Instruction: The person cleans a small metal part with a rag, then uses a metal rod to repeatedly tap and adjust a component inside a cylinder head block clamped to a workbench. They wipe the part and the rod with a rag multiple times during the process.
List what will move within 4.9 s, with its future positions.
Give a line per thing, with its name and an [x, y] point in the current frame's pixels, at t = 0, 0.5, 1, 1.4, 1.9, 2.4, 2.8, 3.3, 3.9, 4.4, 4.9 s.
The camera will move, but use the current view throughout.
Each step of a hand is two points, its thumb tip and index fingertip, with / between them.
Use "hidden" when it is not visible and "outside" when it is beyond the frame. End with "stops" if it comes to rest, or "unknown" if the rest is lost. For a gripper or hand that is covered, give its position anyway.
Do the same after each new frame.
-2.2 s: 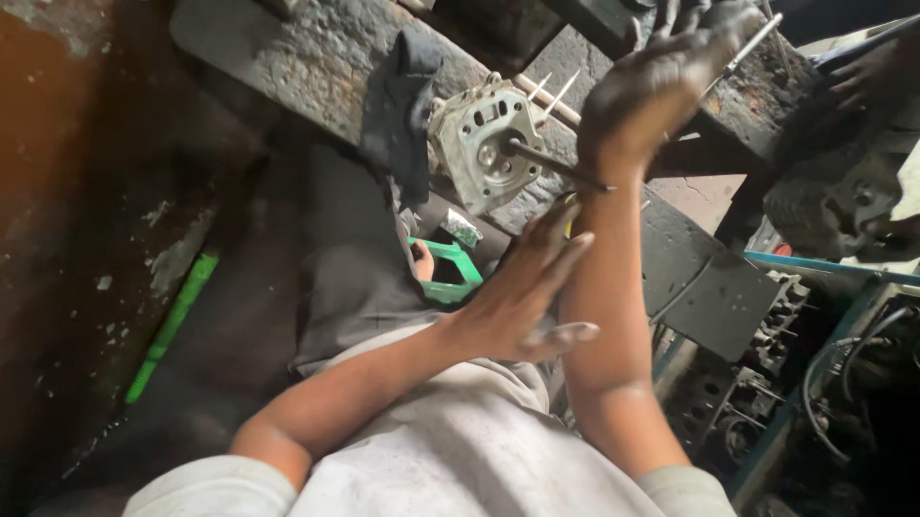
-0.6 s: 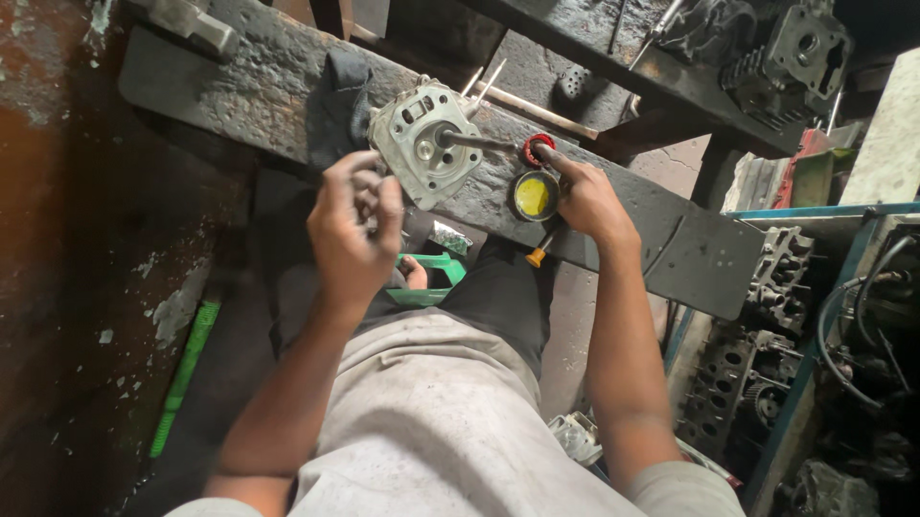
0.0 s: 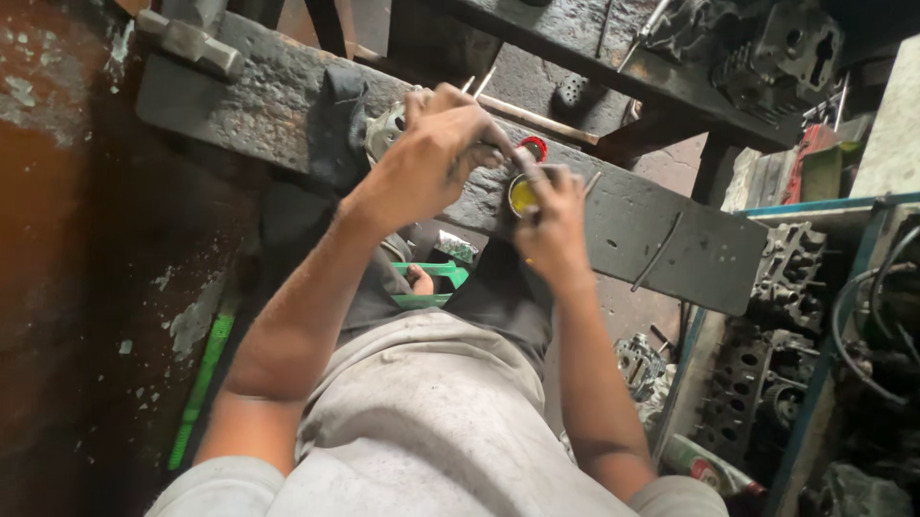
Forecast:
thin brown lapping rod: hidden hidden hidden [468, 149] [466, 147] [463, 145] [463, 145] [463, 145] [463, 145] [463, 145] [464, 128]
dark gray rag: [338, 124] [338, 124] [338, 124] [338, 124] [338, 124] [338, 124] [341, 124] [337, 141] [355, 177] [389, 233] [310, 122]
left hand: [488, 155]/[501, 142] [499, 161]/[492, 130] [486, 158]/[493, 138] [489, 165]/[480, 140] [494, 152]/[499, 131] [475, 149]/[452, 97] [353, 154]/[341, 155] [349, 190]/[342, 180] [355, 218]/[356, 212] [402, 241]/[397, 214] [324, 124]/[267, 97]
right hand: [533, 208]/[521, 155] [450, 202]/[450, 177] [468, 193]/[476, 158] [452, 205]/[472, 164] [474, 197]/[498, 157] [460, 222]/[462, 188] [432, 239]/[429, 211] [402, 245]/[397, 209] [396, 255]/[399, 202] [395, 268]/[396, 241] [483, 156]/[513, 113]

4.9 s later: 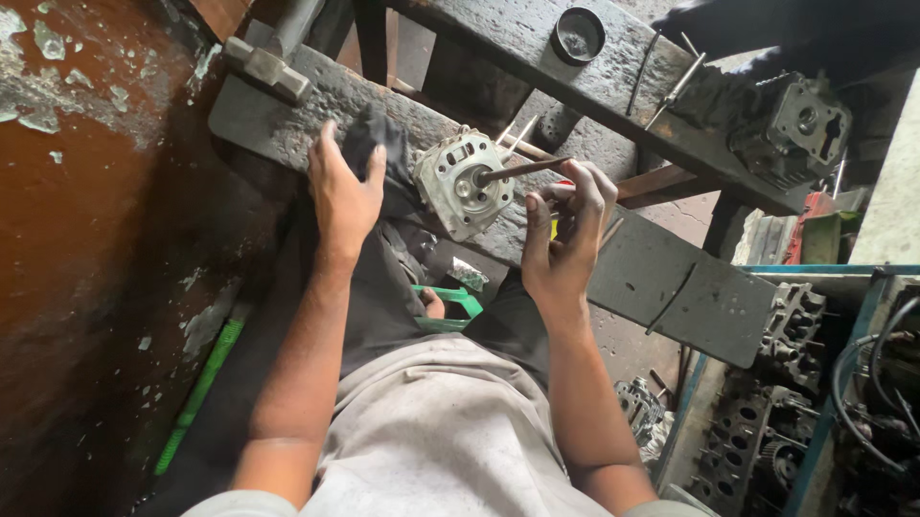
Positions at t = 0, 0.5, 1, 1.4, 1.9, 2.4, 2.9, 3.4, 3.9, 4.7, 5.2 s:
thin brown lapping rod: [523, 169] [522, 186] [513, 187] [504, 185] [518, 190] stops
dark gray rag: [374, 146] [372, 135] [353, 142] stops
left hand: [379, 148]/[331, 118] [371, 156]/[360, 153] [378, 190]/[357, 165] [454, 209]/[427, 172] [602, 299]/[563, 189] [608, 288]/[557, 181] [585, 204]/[548, 110] [572, 146]/[537, 65] [494, 253]/[471, 209] [585, 181]/[559, 106] [576, 221]/[547, 142]
right hand: [535, 196]/[572, 162] [545, 198]/[569, 168] [515, 184]/[548, 152] [589, 120]/[552, 165] [646, 100]/[646, 57] [636, 105]/[635, 60] [576, 160]/[576, 123] [544, 203]/[536, 171] [666, 106]/[592, 94] [579, 189]/[559, 157] [595, 143]/[583, 101]

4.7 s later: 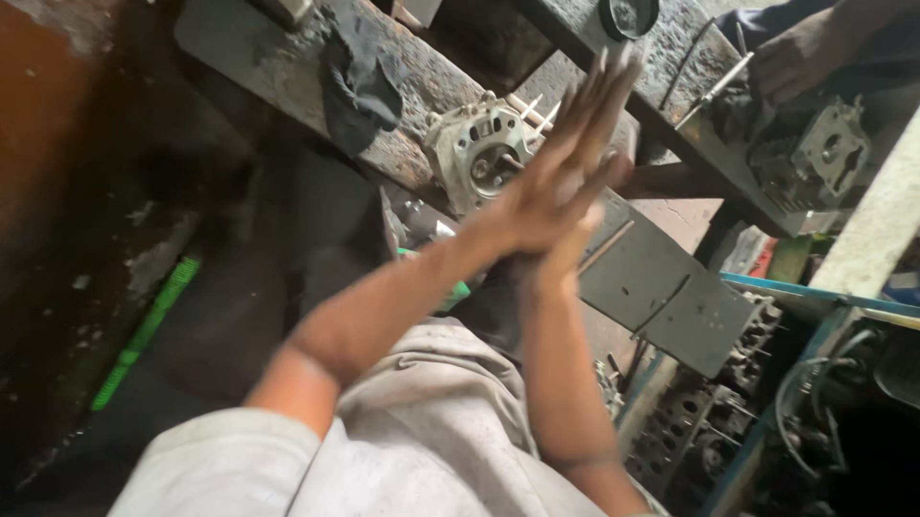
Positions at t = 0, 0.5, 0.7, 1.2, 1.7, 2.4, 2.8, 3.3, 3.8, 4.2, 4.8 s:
thin brown lapping rod: [543, 180] [549, 178] [549, 183] [555, 171] [566, 179] [550, 158] [550, 157] [557, 167] stops
left hand: [626, 178]/[618, 89] [609, 221]/[598, 130] [604, 270]/[588, 158] [564, 330]/[552, 246] [452, 190]/[420, 125] [461, 194]/[432, 122] [457, 190]/[428, 122] [442, 181]/[422, 132] [433, 179]/[411, 131] [430, 180]/[408, 132] [438, 179]/[419, 133]
right hand: [605, 179]/[586, 138] [633, 131]/[627, 80] [640, 104]/[655, 62] [690, 82]/[686, 32] [604, 192]/[605, 178] [548, 161]/[543, 153] [537, 161]/[566, 159] [578, 268]/[577, 221] [541, 264]/[549, 211] [543, 260]/[546, 214] [547, 257]/[543, 218]

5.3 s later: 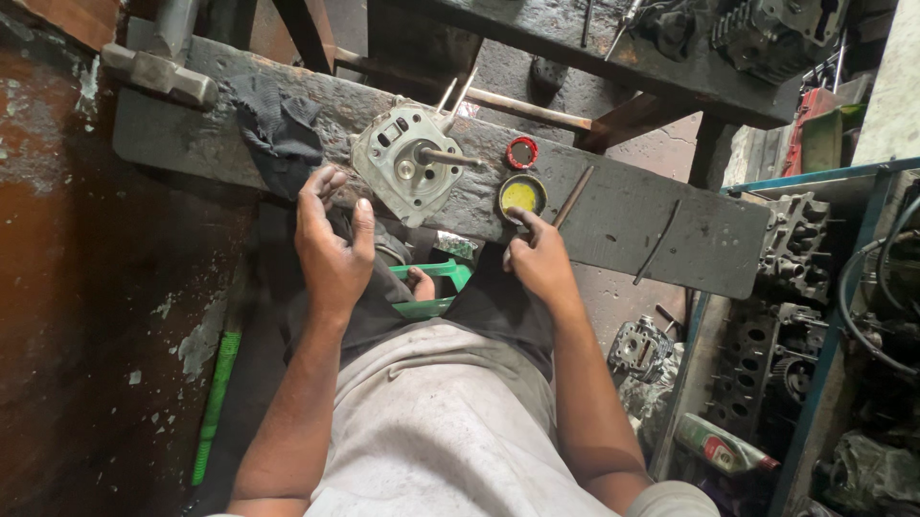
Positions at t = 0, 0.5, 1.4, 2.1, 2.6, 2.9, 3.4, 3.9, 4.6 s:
thin brown lapping rod: [453, 158] [455, 155] [459, 151] [450, 151] [410, 132] [405, 130] [448, 139] [448, 149] [451, 148]
left hand: [363, 202]/[333, 167] [471, 182]/[488, 146] [456, 150]/[462, 138] [460, 147]/[472, 135] [390, 102]/[397, 93] [376, 93]/[384, 81] [452, 143]/[448, 130] [475, 150]/[459, 137] [471, 148]/[457, 133]
right hand: [517, 243]/[507, 208] [506, 241]/[495, 201] [430, 230]/[441, 156] [427, 227]/[441, 153] [426, 223]/[437, 151] [424, 216]/[442, 141] [452, 227]/[454, 144] [440, 226]/[442, 154] [463, 218]/[471, 137]

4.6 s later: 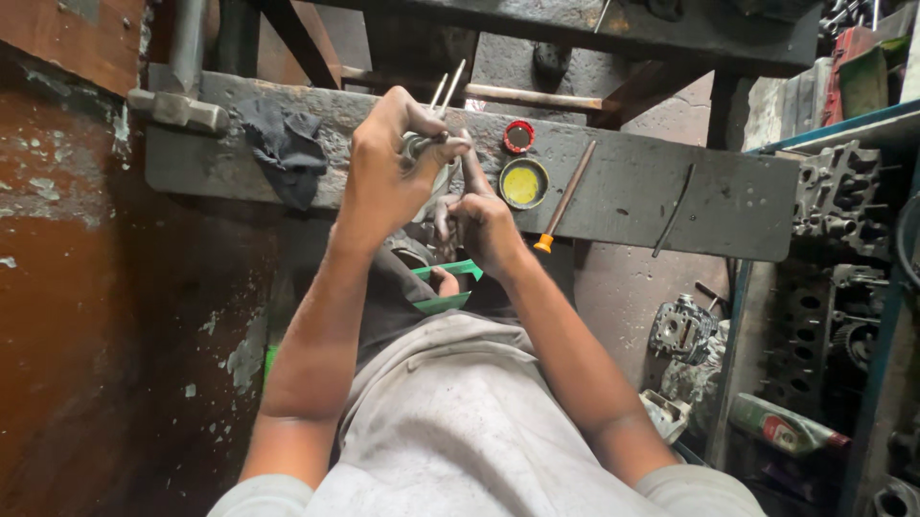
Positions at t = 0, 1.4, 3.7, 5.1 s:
thin brown lapping rod: [434, 139] [433, 137] [465, 166] [457, 165]
dark gray rag: [285, 149] [271, 146] [232, 168] [232, 168]
left hand: [452, 136]/[436, 123] [257, 124]/[277, 131] [461, 60]/[421, 1] [463, 72]/[417, 11]
right hand: [459, 208]/[459, 129] [421, 292]/[364, 263] [476, 161]/[466, 125] [472, 158]/[456, 118]

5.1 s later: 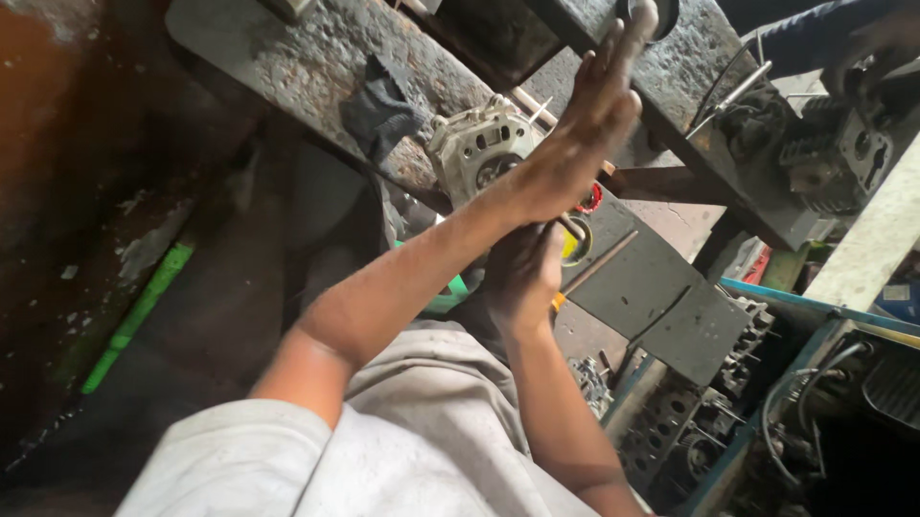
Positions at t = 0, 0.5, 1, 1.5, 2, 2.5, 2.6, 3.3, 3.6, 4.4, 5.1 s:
thin brown lapping rod: [549, 205] [573, 215] [580, 202] [584, 205] [583, 206] [567, 206] [559, 216] [572, 198] [567, 206] [560, 215] [568, 189]
left hand: [627, 144]/[627, 66] [603, 245]/[569, 162] [625, 295]/[622, 197] [623, 322]/[624, 208] [637, 271]/[618, 169] [632, 236]/[621, 140] [639, 154]/[626, 75] [460, 137]/[452, 98] [516, 215]/[497, 154] [631, 195]/[620, 106] [428, 165]/[418, 123]
right hand: [572, 211]/[566, 161] [686, 164]/[689, 107] [676, 139]/[686, 96] [698, 131]/[706, 86] [663, 163]/[667, 116] [617, 186]/[651, 144] [582, 224]/[583, 180] [701, 186]/[644, 221] [727, 157]/[629, 179] [619, 190]/[606, 145] [683, 171]/[627, 216]

